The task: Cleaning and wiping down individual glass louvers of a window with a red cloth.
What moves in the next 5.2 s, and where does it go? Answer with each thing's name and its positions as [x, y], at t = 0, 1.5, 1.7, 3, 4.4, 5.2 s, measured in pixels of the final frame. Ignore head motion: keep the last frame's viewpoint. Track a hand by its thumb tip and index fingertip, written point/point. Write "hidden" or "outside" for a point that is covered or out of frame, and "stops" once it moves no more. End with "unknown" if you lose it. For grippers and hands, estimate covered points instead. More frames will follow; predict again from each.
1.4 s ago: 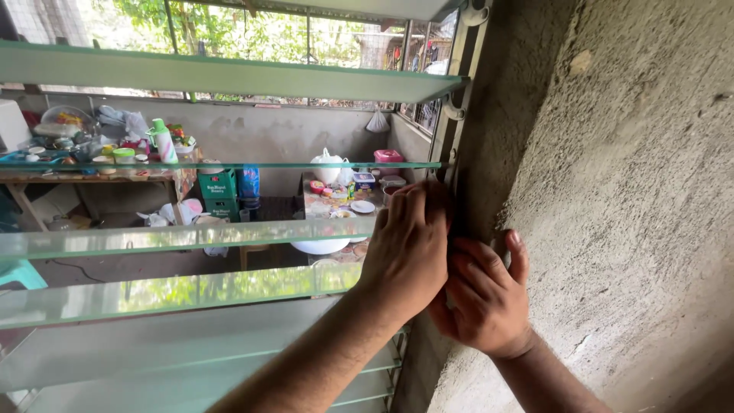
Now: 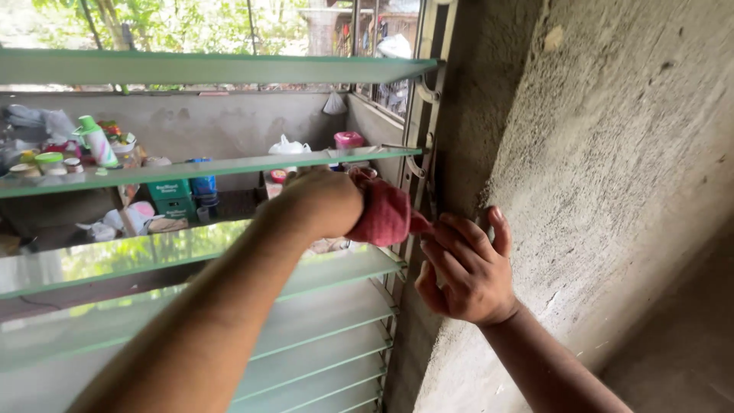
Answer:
red cloth: [384, 213] [414, 248] [395, 183] [415, 239] [421, 219] [423, 218]
left hand: [399, 191]/[379, 207] [417, 195]/[407, 172] [418, 224]/[414, 212] [404, 189]/[397, 180] [403, 177]/[404, 176] [410, 174]/[411, 176]
right hand: [429, 259]/[424, 237] [436, 260]/[443, 256] [432, 261]/[437, 251] [428, 269]/[432, 245] [430, 266]/[441, 255] [431, 261]/[440, 252]

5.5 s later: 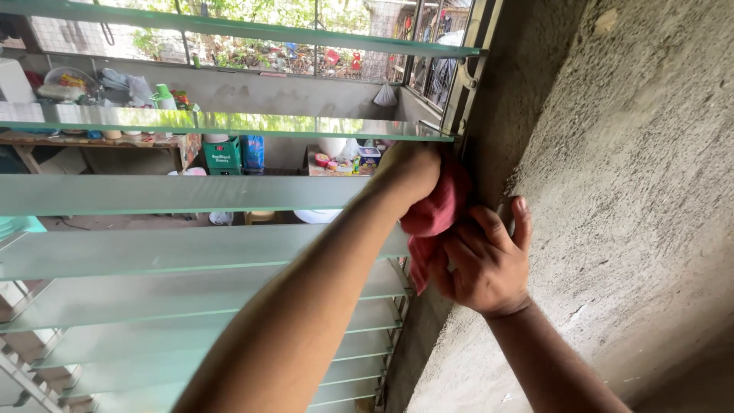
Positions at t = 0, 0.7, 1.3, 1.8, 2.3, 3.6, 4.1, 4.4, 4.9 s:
red cloth: [436, 209] [446, 217] [477, 178] [445, 200] [432, 284] [429, 272] [444, 358] [461, 396] [455, 397]
set of frosted glass louvers: [224, 166] [224, 166] [224, 166] [224, 166] [224, 166] [224, 166] [224, 166] [224, 166] [231, 148]
metal louver lever handle: hidden hidden hidden hidden hidden hidden [476, 212] [476, 212] [486, 196]
left hand: [429, 162]/[434, 161] [444, 154]/[436, 163] [477, 193]/[459, 183] [456, 226]/[443, 186] [437, 217]/[432, 189] [436, 253]/[437, 232] [470, 301]/[458, 292] [470, 257]/[454, 244] [484, 219]/[471, 228]
right hand: [438, 248]/[447, 243] [437, 258]/[446, 231] [430, 264]/[443, 230] [436, 258]/[448, 238] [433, 263]/[444, 240] [438, 274]/[444, 250] [458, 354]/[480, 311] [477, 344]/[466, 352] [487, 351]/[473, 354]

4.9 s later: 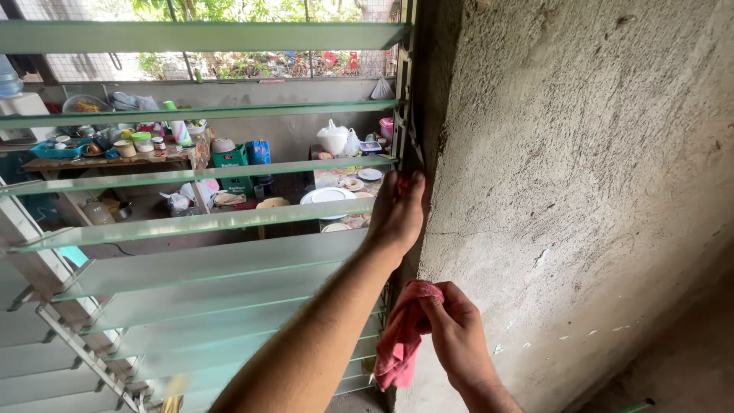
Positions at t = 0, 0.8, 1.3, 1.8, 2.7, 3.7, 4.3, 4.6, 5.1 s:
red cloth: [401, 335] [416, 356] [298, 299] [332, 321] [365, 272] [323, 259] [333, 260] [338, 264] [339, 269]
set of frosted glass louvers: [201, 143] [183, 113] stops
metal louver lever handle: [415, 158] [400, 123] stops
left hand: [416, 179]/[411, 190] [402, 187]/[407, 193] [309, 246]/[320, 244] [313, 262]/[334, 236] [380, 207]/[387, 191] [349, 114]/[357, 112] [351, 123]/[374, 111] [361, 122]/[376, 114] [364, 121]/[370, 117]
right hand: [427, 294]/[418, 299] [418, 287]/[414, 304] [351, 270]/[362, 268] [370, 248]/[371, 238] [401, 200]/[408, 197] [350, 144]/[369, 121] [349, 143]/[368, 125] [364, 150]/[368, 120] [371, 146]/[359, 122]

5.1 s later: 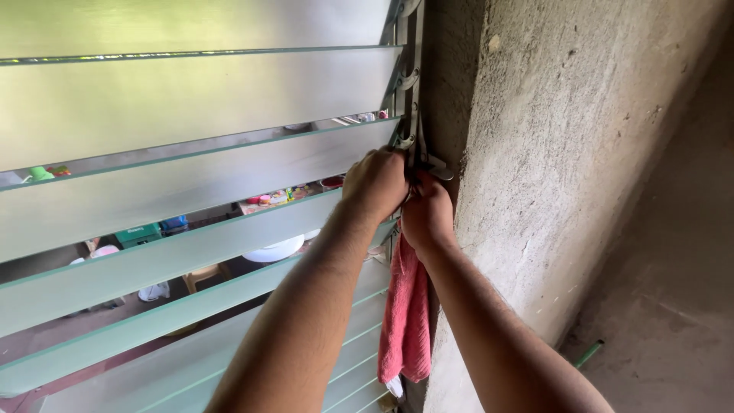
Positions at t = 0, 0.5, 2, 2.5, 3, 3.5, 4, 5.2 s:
red cloth: [406, 310] [412, 313] [442, 282] [440, 260] [447, 244] [444, 234] [448, 254] [388, 314]
left hand: [398, 171]/[399, 166] [405, 176]/[405, 163] [413, 153]/[399, 158] [406, 163]/[396, 163] [410, 162]/[395, 176] [395, 166]/[394, 166] [405, 165]/[392, 177] [389, 160]/[392, 147]
right hand: [409, 192]/[396, 173] [410, 205]/[416, 180] [437, 155]/[446, 157] [420, 161]/[443, 144] [424, 160]/[443, 153] [421, 126]/[437, 132] [426, 132]/[445, 142] [400, 226]/[408, 229]

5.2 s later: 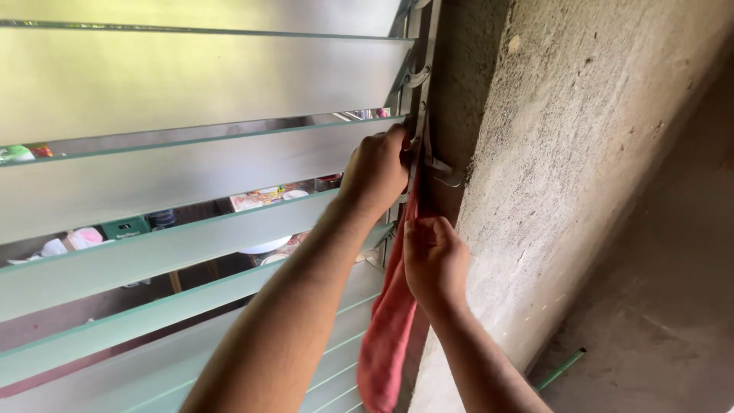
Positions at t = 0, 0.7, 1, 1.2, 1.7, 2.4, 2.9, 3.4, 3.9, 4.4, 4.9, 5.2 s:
red cloth: [390, 315] [415, 310] [418, 310] [419, 309] [424, 306] [422, 302] [419, 303] [415, 303] [416, 298] [421, 299] [418, 302] [425, 306]
left hand: [398, 154]/[403, 141] [410, 153]/[414, 146] [414, 152]/[417, 131] [417, 157]/[422, 134] [432, 164]/[433, 141] [427, 166]/[443, 143] [430, 158]/[443, 147] [422, 156]/[432, 143] [411, 154]/[431, 135] [414, 151]/[428, 131] [408, 154]/[427, 140] [412, 153]/[432, 136]
right hand: [408, 224]/[415, 228] [418, 203]/[428, 198] [428, 206]/[436, 200] [429, 197]/[436, 189] [428, 202]/[430, 192] [429, 210]/[443, 185] [423, 196]/[429, 169] [425, 198]/[426, 160] [419, 199]/[416, 163] [420, 201]/[422, 155] [428, 191]/[425, 157] [426, 192]/[426, 153]

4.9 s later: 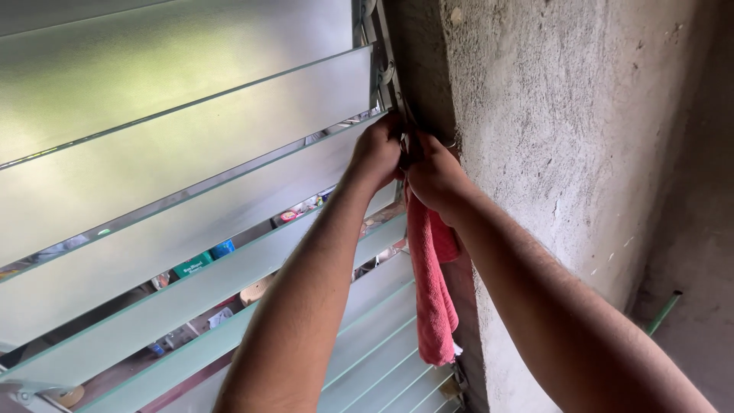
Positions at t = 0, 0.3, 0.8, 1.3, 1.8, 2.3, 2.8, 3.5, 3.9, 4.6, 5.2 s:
red cloth: [431, 275] [437, 278] [424, 274] [408, 272] [413, 264] [425, 274] [419, 260] [425, 267] [435, 276] [428, 268] [420, 271]
left hand: [391, 138]/[407, 119] [392, 136]/[408, 115] [403, 133]/[400, 123] [390, 138]/[400, 126] [388, 140]/[402, 122] [382, 139]/[397, 119] [402, 125]/[404, 116] [405, 127]/[407, 111] [402, 139]/[416, 122] [403, 135]/[418, 115] [403, 129]/[413, 122]
right hand: [412, 168]/[405, 137] [412, 169]/[405, 132] [406, 163]/[403, 137] [400, 170]/[389, 140] [399, 171]/[386, 143] [405, 180]/[389, 144] [405, 173]/[400, 135] [409, 174]/[406, 135] [414, 171]/[404, 139] [411, 182]/[408, 133] [411, 182]/[403, 149]

